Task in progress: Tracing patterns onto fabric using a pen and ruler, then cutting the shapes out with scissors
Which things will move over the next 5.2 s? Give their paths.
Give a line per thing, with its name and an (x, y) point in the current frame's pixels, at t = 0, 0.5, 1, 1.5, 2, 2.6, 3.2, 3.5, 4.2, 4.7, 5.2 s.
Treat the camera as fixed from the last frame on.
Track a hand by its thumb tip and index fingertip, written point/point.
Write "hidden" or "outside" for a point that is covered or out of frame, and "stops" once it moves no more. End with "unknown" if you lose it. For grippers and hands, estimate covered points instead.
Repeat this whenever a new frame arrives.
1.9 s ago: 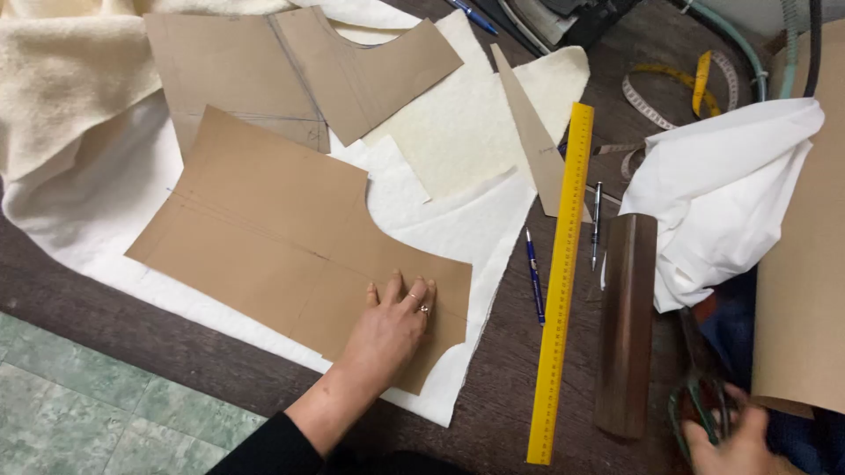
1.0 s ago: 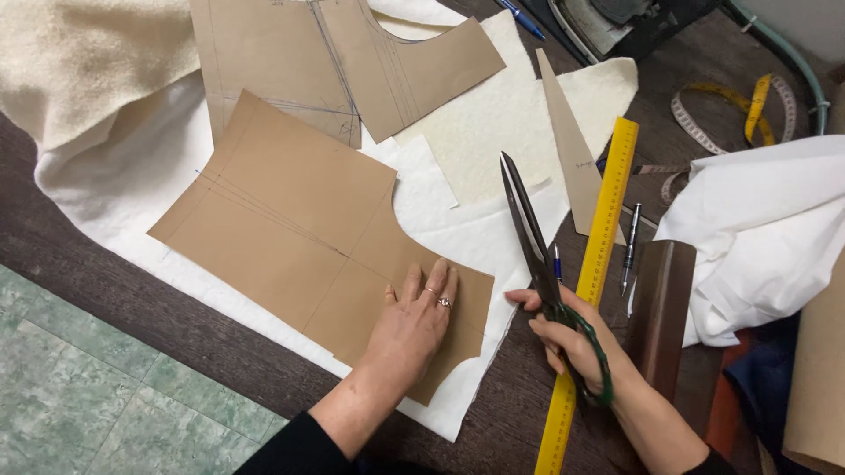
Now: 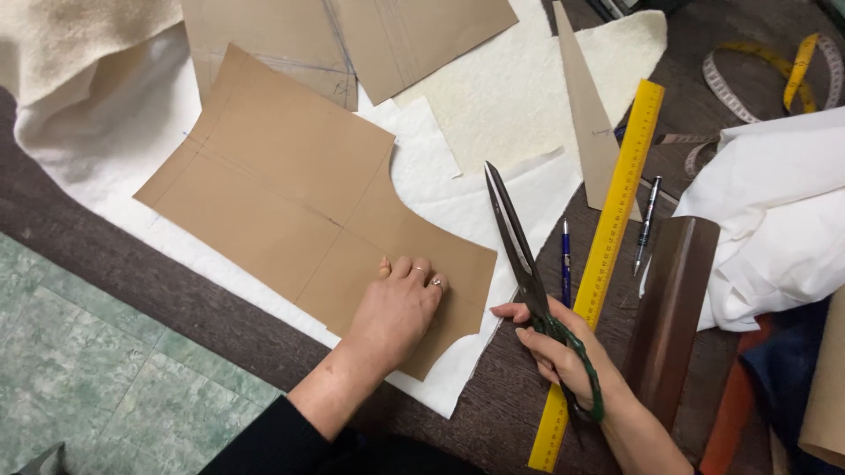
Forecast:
green-handled tailor's scissors: (537, 301) (536, 299) (532, 299) (530, 300) (529, 300) (532, 290) (560, 305) (623, 320) (619, 318) (605, 310) (598, 296)
left hand: (420, 300)/(432, 289) (432, 304)/(437, 281) (428, 301)/(434, 283) (422, 293)/(436, 283) (428, 298)/(435, 276) (424, 300)/(450, 234) (411, 297)/(446, 255) (405, 296)/(436, 260) (419, 291)/(437, 268) stops
right hand: (518, 329)/(519, 324) (514, 327)/(506, 317) (511, 327)/(509, 315) (509, 329)/(510, 317) (508, 327)/(509, 319) (508, 316)/(510, 311) (552, 337)/(550, 329) (631, 346)/(621, 356) (625, 340)/(615, 349) (613, 328)/(594, 337) (601, 319)/(594, 323)

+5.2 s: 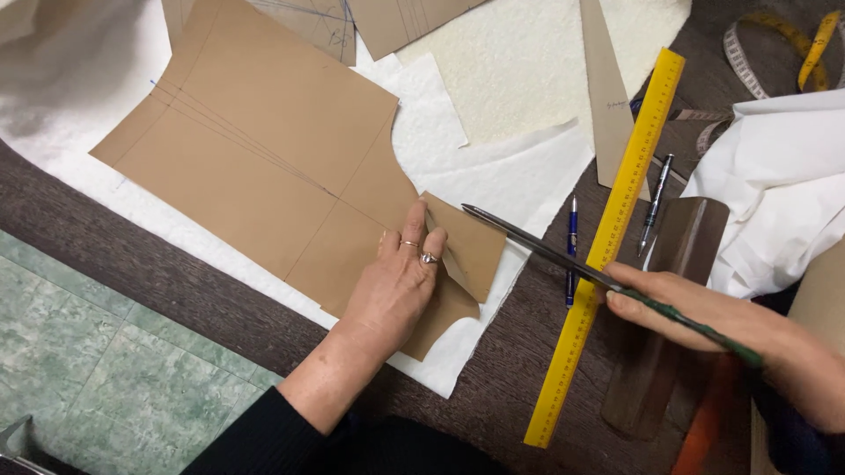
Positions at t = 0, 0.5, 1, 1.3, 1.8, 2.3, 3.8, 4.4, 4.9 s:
green-handled tailor's scissors: (605, 280) (602, 277) (599, 273) (598, 274) (594, 270) (592, 269) (592, 272) (586, 271) (574, 267)
right hand: (608, 304)/(597, 306) (609, 300)/(594, 295) (604, 298)/(588, 291) (603, 298)/(590, 288) (596, 296)/(594, 293) (596, 296)/(603, 296) (592, 297)/(600, 306) (592, 298)/(577, 276) (581, 294)/(572, 264)

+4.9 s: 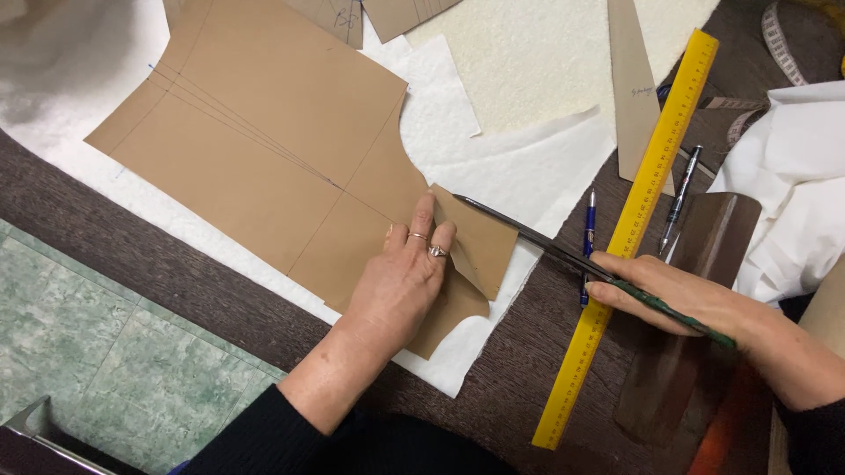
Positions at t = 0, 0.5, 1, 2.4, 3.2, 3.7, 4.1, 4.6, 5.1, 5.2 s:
green-handled tailor's scissors: (591, 268) (588, 269) (571, 262) (600, 239) (646, 246) stops
thin brown paper strip: hidden hidden (491, 193) (491, 193) (491, 193) (505, 202) (711, 181) hidden hidden hidden
left hand: (423, 263)/(445, 228) (422, 261)/(445, 228) (426, 258)/(447, 229) (423, 267)/(444, 234) (437, 294)/(440, 239) (423, 267)/(442, 238) (415, 269)/(445, 235) (438, 294)/(444, 234) (432, 276)/(444, 236) (430, 274)/(443, 236)
right hand: (596, 294)/(587, 261) (590, 295)/(584, 277) (575, 289)/(568, 260) (574, 267)/(598, 251) (572, 244)/(575, 229) (505, 214)/(512, 211) (698, 192)/(717, 183) (558, 250)/(549, 242) (508, 279)/(495, 262) (507, 279)/(495, 263)

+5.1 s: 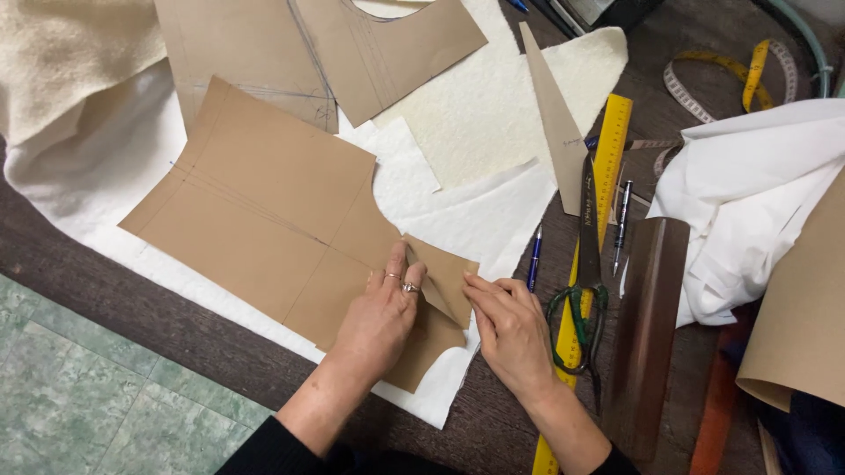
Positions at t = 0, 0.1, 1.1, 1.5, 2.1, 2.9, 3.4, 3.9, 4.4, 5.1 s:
left hand: (410, 310)/(417, 274) (408, 308)/(417, 274) (418, 337)/(425, 257) (419, 334)/(430, 284) (415, 328)/(426, 286) (394, 337)/(411, 283) (357, 331)/(386, 294) (346, 334)/(400, 293) (354, 330)/(403, 288) (353, 325)/(398, 297)
right hand: (474, 306)/(462, 292) (474, 305)/(462, 292) (477, 304)/(465, 294) (484, 301)/(473, 293) (451, 310)/(442, 295) (418, 351)/(421, 292) (417, 352)/(421, 292) (419, 351)/(421, 289) (425, 349)/(428, 292) (422, 353)/(424, 296)

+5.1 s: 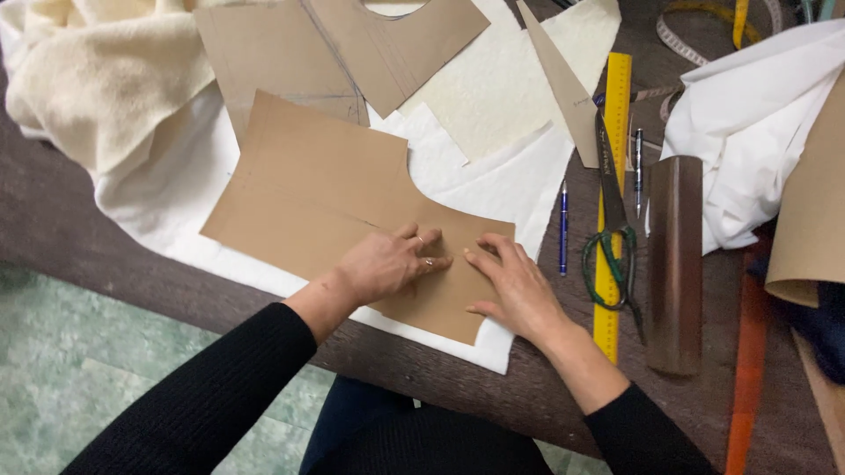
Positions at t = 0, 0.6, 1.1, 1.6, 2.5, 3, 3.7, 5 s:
black and silver pen: (638, 170) (638, 170) (638, 170) (634, 165) (587, 279) (414, 358) (402, 351) (427, 366)
left hand: (407, 297)/(444, 266) (413, 299)/(432, 301) (404, 298)/(442, 320) (411, 295)/(444, 319) (421, 288)/(456, 320) stops
right hand: (474, 312)/(468, 260) (468, 314)/(466, 264) (464, 313)/(461, 263) (620, 204)/(618, 198) (575, 277)/(581, 266) (401, 349)/(399, 341) (393, 341)/(388, 335) (421, 362)/(418, 352)

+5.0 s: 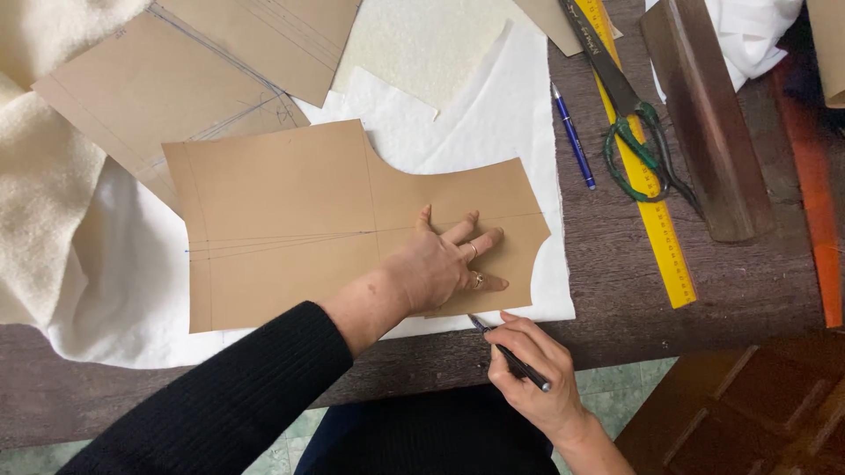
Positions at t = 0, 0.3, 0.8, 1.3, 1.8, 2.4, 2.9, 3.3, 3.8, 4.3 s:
black and silver pen: (511, 355) (481, 356) (514, 354) (534, 355) (657, 296) (631, 47) (642, 39) stops
blue pen: (573, 137) (573, 137) (573, 137) (573, 137) (573, 137) (573, 137) (572, 137) (622, 140) (639, 208) (610, 232)
left hand: (452, 284)/(504, 285) (457, 293)/(505, 286) (461, 287)/(508, 288) (461, 294)/(510, 289) (449, 298)/(498, 286) (442, 283)/(492, 248) (440, 304)/(487, 250) stops
right hand: (496, 346)/(488, 340) (467, 348)/(459, 340) (499, 344)/(492, 339) (519, 343)/(511, 337) (629, 271)/(618, 263) (631, 59)/(638, 73) (574, 143)/(577, 118) (597, 151)/(588, 133) (661, 209)/(614, 173) (579, 225)/(582, 217)

